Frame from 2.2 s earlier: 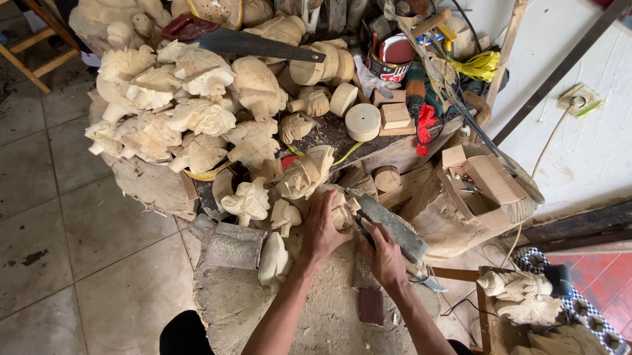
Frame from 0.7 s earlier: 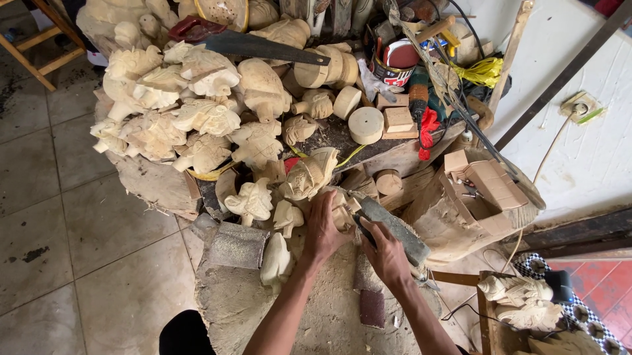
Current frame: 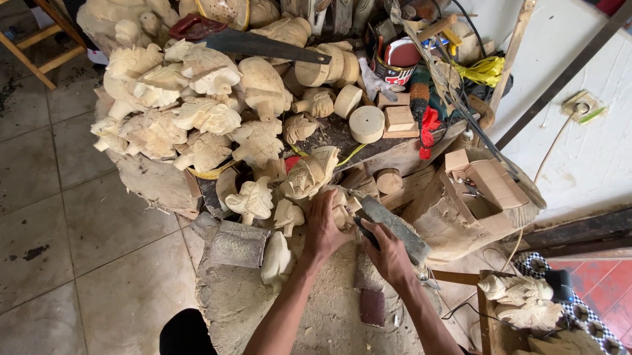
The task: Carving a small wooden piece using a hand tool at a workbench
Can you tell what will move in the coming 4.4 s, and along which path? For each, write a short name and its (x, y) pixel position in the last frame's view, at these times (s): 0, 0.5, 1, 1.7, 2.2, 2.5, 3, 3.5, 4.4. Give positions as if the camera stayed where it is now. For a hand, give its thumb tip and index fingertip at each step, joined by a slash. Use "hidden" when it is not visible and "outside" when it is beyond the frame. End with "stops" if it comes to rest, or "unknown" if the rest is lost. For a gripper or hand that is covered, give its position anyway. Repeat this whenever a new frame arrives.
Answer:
left hand: (351, 229)/(336, 192) (349, 229)/(336, 191) (349, 229)/(335, 192) (350, 229)/(335, 190) (350, 228)/(336, 190) (350, 228)/(334, 190) (347, 228)/(334, 194) (353, 229)/(336, 191) (353, 235)/(338, 208)
right hand: (363, 240)/(359, 223) (361, 237)/(357, 219) (365, 241)/(359, 224) (359, 235)/(357, 218) (363, 238)/(361, 220) (364, 243)/(361, 224) (362, 239)/(360, 221) (362, 244)/(360, 227) (370, 247)/(372, 228)

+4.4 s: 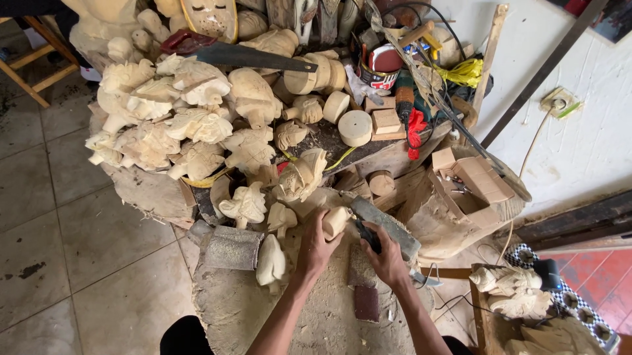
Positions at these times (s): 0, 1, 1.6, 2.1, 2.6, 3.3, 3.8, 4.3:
black-handled carving knife: (366, 234) (358, 232) (356, 235) (353, 242) (356, 238) (354, 243) (355, 242) (357, 236)
right hand: (361, 244)/(362, 226) (358, 239)/(357, 222) (354, 242)/(354, 226) (350, 248)/(347, 233) (355, 245)/(353, 229) (352, 248)/(350, 233) (351, 247)/(349, 232) (354, 243)/(352, 227)

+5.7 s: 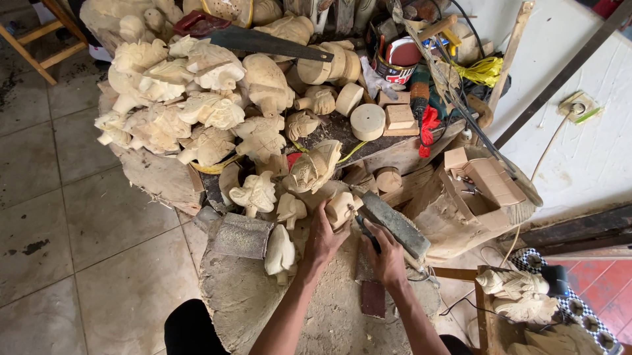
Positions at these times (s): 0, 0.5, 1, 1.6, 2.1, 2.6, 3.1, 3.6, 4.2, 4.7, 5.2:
small pale wooden carving: (343, 208) (344, 208) (345, 209) (345, 209) (344, 208) (345, 209) (342, 208) (342, 210) (343, 210) (346, 211) (353, 222)
black-handled carving knife: (366, 231) (367, 230) (365, 231) (367, 231) (367, 234) (366, 235) (368, 232) (371, 228) (369, 230) (372, 233) (384, 238)
left hand: (349, 225)/(330, 199) (352, 224)/(334, 197) (353, 224)/(336, 197) (353, 225)/(335, 198) (351, 223)/(332, 199) (349, 224)/(335, 200) (351, 224)/(328, 198) (349, 225)/(330, 203) (348, 224)/(335, 202) (340, 229)/(340, 204) (363, 240)/(337, 207)
right hand: (364, 237)/(363, 221) (365, 235)/(365, 219) (364, 237)/(364, 221) (363, 237)/(363, 222) (364, 238)/(363, 222) (362, 242)/(361, 225) (366, 240)/(365, 222) (366, 234)/(367, 217) (365, 235)/(362, 218) (368, 240)/(366, 222) (379, 246)/(382, 229)

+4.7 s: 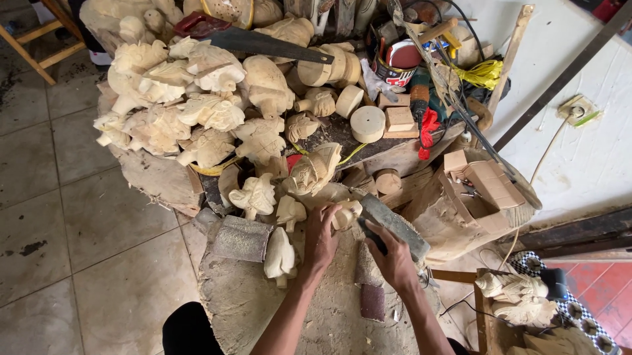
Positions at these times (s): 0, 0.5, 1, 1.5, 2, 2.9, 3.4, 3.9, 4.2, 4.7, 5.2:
small pale wooden carving: (346, 214) (352, 225) (350, 224) (349, 224) (350, 224) (349, 223) (348, 225) (349, 223) (349, 224) (349, 222) (350, 228)
left hand: (340, 231)/(339, 207) (363, 243)/(337, 209) (357, 240)/(342, 215) (360, 240)/(342, 219) (359, 240)/(343, 219) (359, 239)/(341, 214) (339, 228)/(342, 215) (337, 226)/(340, 215) (358, 239)/(343, 217) (360, 239)/(344, 215) (338, 233)/(339, 216)
right hand: (368, 243)/(366, 225) (379, 249)/(382, 232) (374, 254)/(371, 232) (371, 255)/(368, 233) (371, 255)/(369, 233) (369, 252)/(368, 230) (366, 252)/(365, 231) (372, 251)/(369, 230) (372, 249)/(369, 227) (368, 258)/(367, 231) (377, 257)/(379, 240)

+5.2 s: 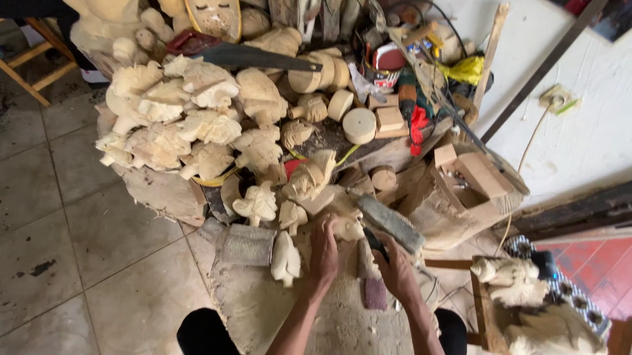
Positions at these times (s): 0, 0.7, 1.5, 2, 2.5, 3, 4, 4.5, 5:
black-handled carving knife: (373, 241) (369, 238) (364, 236) (363, 236) (364, 236) (365, 238) (366, 230) (367, 226) (368, 222)
left hand: (336, 232)/(335, 217) (358, 240)/(338, 210) (355, 240)/(338, 209) (355, 239)/(338, 209) (356, 236)/(338, 208) (354, 236)/(337, 209) (352, 241)/(337, 209) stops
right hand: (374, 251)/(374, 235) (370, 246)/(367, 225) (366, 246)/(362, 224) (366, 246)/(361, 226) (368, 247)/(363, 226) (370, 249)/(366, 228) (368, 236)/(359, 217) (371, 231)/(359, 219) (369, 227)/(358, 216)

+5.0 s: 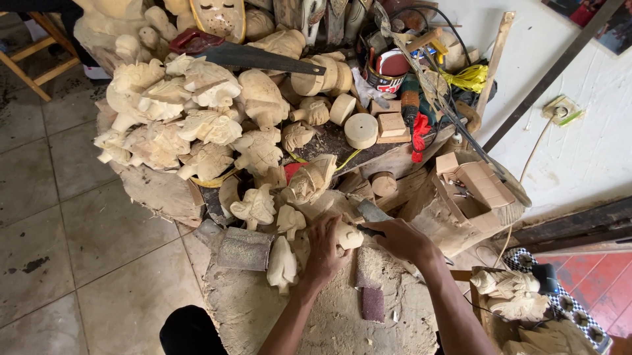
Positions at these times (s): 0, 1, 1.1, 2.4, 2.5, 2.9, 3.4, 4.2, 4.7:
black-handled carving knife: (369, 232) (373, 240) (373, 240) (369, 243) (368, 243) (371, 244) (374, 246) (372, 246) (366, 244)
right hand: (371, 236)/(359, 225) (379, 248)/(368, 234) (380, 248)/(368, 234) (373, 254)/(367, 233) (373, 255)/(367, 233) (375, 256)/(371, 232) (379, 257)/(374, 234) (377, 257)/(372, 235) (371, 255)/(367, 233)

